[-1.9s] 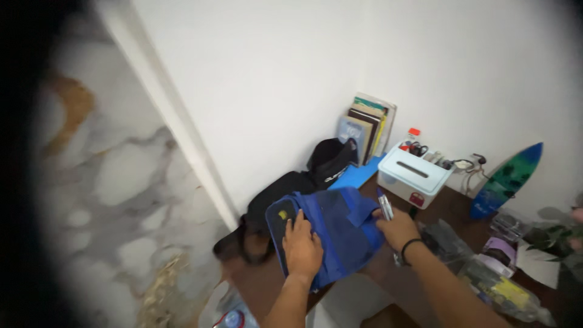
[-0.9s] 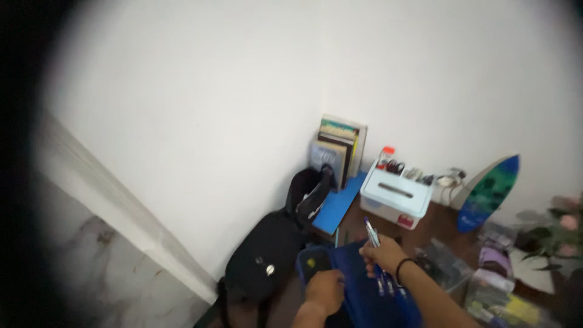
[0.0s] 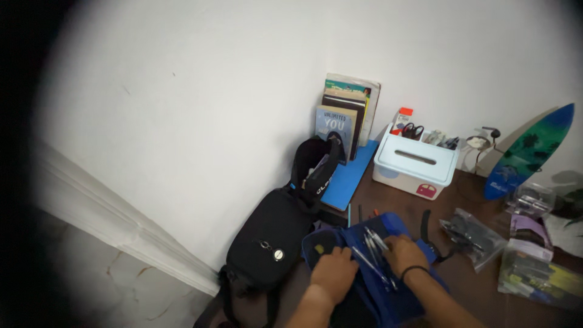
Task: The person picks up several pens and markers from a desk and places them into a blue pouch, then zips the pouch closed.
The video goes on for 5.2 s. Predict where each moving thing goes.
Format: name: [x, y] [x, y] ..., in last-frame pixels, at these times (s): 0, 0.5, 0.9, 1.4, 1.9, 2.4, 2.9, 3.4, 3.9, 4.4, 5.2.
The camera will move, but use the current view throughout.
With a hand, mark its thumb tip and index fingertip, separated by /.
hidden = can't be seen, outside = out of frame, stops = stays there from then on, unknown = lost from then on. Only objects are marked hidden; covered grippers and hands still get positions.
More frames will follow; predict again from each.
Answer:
blue pencil pouch: [369, 273] [374, 275] [374, 274] [371, 268] [370, 267] [357, 271] [362, 266] [365, 267] [358, 272] [358, 273] [364, 275]
bunch of blue and white pens: [376, 257] [375, 256] [377, 251] [390, 263] [390, 263] [390, 263] [376, 249] [362, 243] [368, 237] [398, 229] [387, 199]
small yellow sharpener: [320, 249] [320, 249] [320, 249] [320, 249] [320, 249] [320, 249] [320, 249] [320, 249] [309, 242] [325, 233] [374, 192]
left hand: [348, 274]/[351, 270] [351, 289]/[356, 280] [362, 275]/[363, 269] [363, 293]/[350, 291] [362, 294]/[349, 295] [291, 326]/outside outside/[303, 306] [336, 273]/[329, 263] [323, 255]/[313, 235] [324, 239]/[319, 230] [376, 194]/[372, 188]
right hand: [385, 251]/[385, 241] [373, 251]/[379, 249] [372, 266]/[375, 263] [384, 303]/[375, 295] [385, 314]/[375, 295] [384, 309]/[376, 285] [372, 272]/[390, 244] [369, 265]/[374, 254] [370, 258]/[379, 253] [395, 249]/[399, 248] [392, 210]/[398, 200]

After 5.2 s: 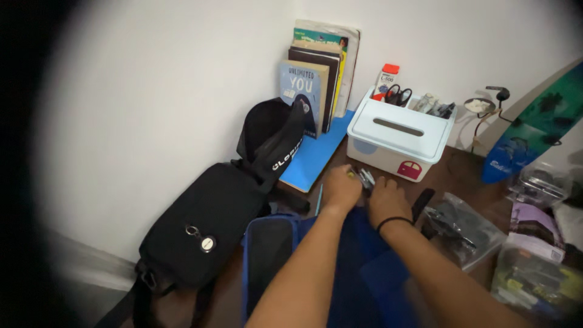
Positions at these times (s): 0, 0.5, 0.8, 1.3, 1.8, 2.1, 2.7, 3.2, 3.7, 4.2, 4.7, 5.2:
blue pencil pouch: [332, 273] [332, 271] [332, 280] [281, 225] [309, 151] [380, 57] outside hidden [425, 99] [268, 69] [378, 250] [371, 233]
bunch of blue and white pens: [368, 182] [380, 187] [380, 187] [380, 187] [380, 187] [380, 187] [380, 187] [380, 187] hidden hidden hidden hidden
left hand: [354, 175]/[350, 167] [314, 254]/[285, 209] [274, 274]/[240, 240] [221, 176]/[198, 123] [136, 80]/outside outside unknown
right hand: [373, 196]/[381, 183] [349, 225]/[353, 205] [377, 228]/[384, 213] [370, 221]/[383, 207] [305, 154]/[314, 155] [398, 103]/[399, 113] outside unknown

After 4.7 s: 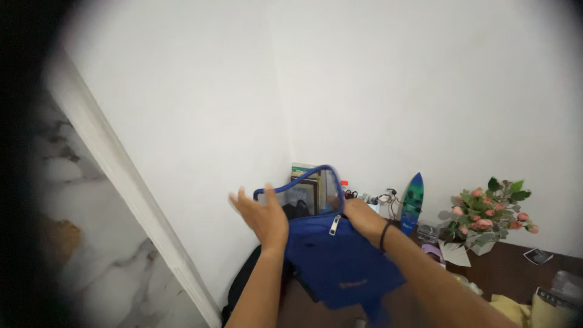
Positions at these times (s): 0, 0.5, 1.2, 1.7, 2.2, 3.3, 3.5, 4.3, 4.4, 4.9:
blue pencil pouch: [335, 251] [329, 240] [308, 211] [302, 223] [330, 218] [331, 250] [336, 252] [351, 275] [352, 277] [323, 291]
left hand: [263, 186]/[238, 198] [324, 202]/[331, 208] [287, 192]/[303, 190] [276, 197]/[293, 196] [305, 192]/[317, 199] [311, 231]/[319, 228] [317, 231]/[327, 227] [312, 246]/[323, 246] [312, 247]/[322, 248] [289, 287]/[301, 273]
right hand: [331, 196]/[330, 221] [356, 152]/[354, 143] [316, 225]/[330, 190] [342, 210]/[361, 188] [361, 220]/[370, 210] [347, 237]/[349, 236] [348, 239]/[349, 227] [374, 248]/[386, 242] [379, 247]/[395, 245] [365, 276]/[365, 268]

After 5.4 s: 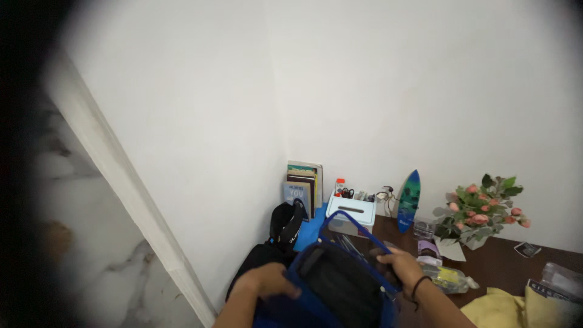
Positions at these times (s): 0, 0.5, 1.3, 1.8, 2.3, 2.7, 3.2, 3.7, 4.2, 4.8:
blue pencil pouch: [335, 284] [323, 295] [304, 320] [303, 327] [307, 322] [308, 321] outside outside [313, 317] [315, 312]
orange pencil: [331, 258] [331, 258] [331, 258] [331, 258] [329, 250] [342, 251] [309, 306] [312, 323] stops
left hand: [299, 284]/[286, 273] [271, 290]/[265, 286] [297, 311]/[292, 300] outside/[296, 326] outside/[300, 313] outside/[297, 316] outside/[292, 325] [305, 327]/[299, 315] [323, 299]/[320, 286] [297, 293]/[296, 289]
right hand: [381, 258]/[374, 253] [374, 278]/[370, 279] [346, 297]/[352, 287] [344, 279]/[340, 281] [330, 264]/[330, 256] [345, 264]/[352, 256] [316, 323]/[318, 314] [313, 304]/[313, 302] [332, 255]/[335, 255] [334, 256]/[340, 253]

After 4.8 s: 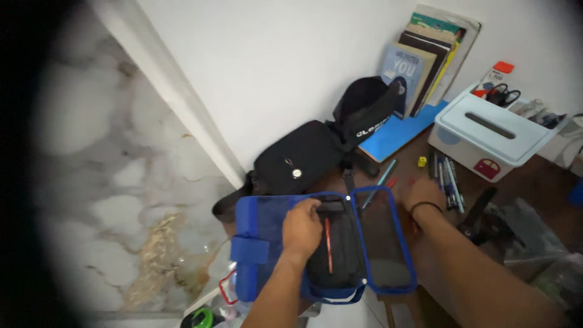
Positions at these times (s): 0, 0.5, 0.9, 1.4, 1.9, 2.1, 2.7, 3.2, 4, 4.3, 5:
blue pencil pouch: [321, 244] [291, 259] [291, 259] [297, 252] [301, 250] [296, 253] [311, 244] [312, 238] stops
red pen: [413, 185] [290, 188] [314, 205] [328, 233] [324, 238] [333, 246] stops
red pencil: [391, 185] [391, 185] [391, 185] [391, 185] [391, 185] [391, 185] [390, 192] [403, 179] [443, 136] [404, 109] [299, 214]
light blue pencil: [380, 183] [380, 183] [380, 183] [380, 183] [380, 183] [380, 183] [385, 171] [396, 173] [402, 139] [381, 127] [273, 211]
black pencil: hidden hidden hidden hidden hidden hidden hidden hidden [389, 140] [377, 123] [290, 200]
left hand: [314, 208]/[318, 203] [305, 200]/[316, 202] [313, 191]/[323, 188] [293, 259]/[293, 242] [306, 254]/[310, 242] [321, 218]/[323, 213] [370, 188]/[370, 189] [386, 189]/[383, 187] [403, 145]/[409, 142] [388, 141]/[398, 135] [302, 206]/[302, 203]
right hand: [404, 187]/[417, 188] [312, 237]/[308, 217] [314, 236]/[308, 228] [335, 259]/[338, 242] [324, 260]/[331, 248] [364, 222]/[367, 216] [391, 189]/[384, 186] [407, 190]/[413, 184] [442, 138]/[439, 133] [415, 109]/[412, 103] [340, 210]/[346, 206]

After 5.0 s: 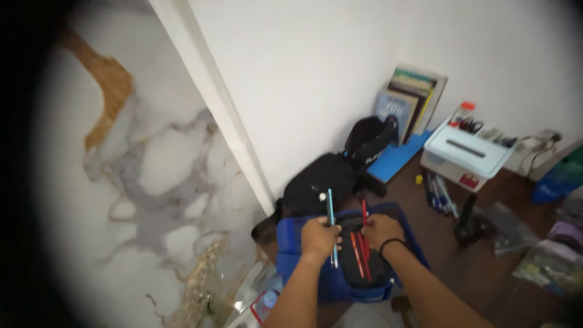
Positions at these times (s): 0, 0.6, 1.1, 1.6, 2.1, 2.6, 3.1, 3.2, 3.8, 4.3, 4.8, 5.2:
bunch of blue and white pens: [440, 195] [440, 195] [440, 195] [440, 195] [440, 195] [440, 195] [440, 195] [440, 195] [440, 195] [440, 195] [440, 195] [451, 211]
red pencil: [365, 224] [364, 250] [365, 255] [365, 255] [365, 255] [365, 255] [365, 255] [365, 255] [365, 255] hidden hidden hidden
light blue pencil: [332, 228] [344, 244] [355, 244] [360, 259] [364, 263] stops
black pencil: [329, 223] [338, 239] [340, 226] [336, 244] [341, 234] [348, 263] hidden hidden hidden hidden hidden hidden
left hand: [339, 227]/[337, 225] [347, 245]/[348, 243] [351, 238]/[351, 234] [341, 248]/[343, 256] [345, 231]/[347, 233] [339, 270]/[345, 258] [341, 267]/[347, 264] [347, 259]/[352, 256] [403, 175]/[408, 172] [410, 194]/[413, 187] [402, 209]/[404, 205] [387, 208]/[392, 202]
right hand: [364, 230]/[367, 227] [360, 248]/[365, 248] [363, 261]/[361, 263] [364, 278]/[365, 284] [357, 253]/[360, 264] [356, 281]/[361, 281] [356, 275]/[367, 273] [365, 265]/[376, 267] [474, 196]/[477, 183] [480, 211]/[478, 202] [456, 201]/[451, 200] [436, 194]/[428, 189]

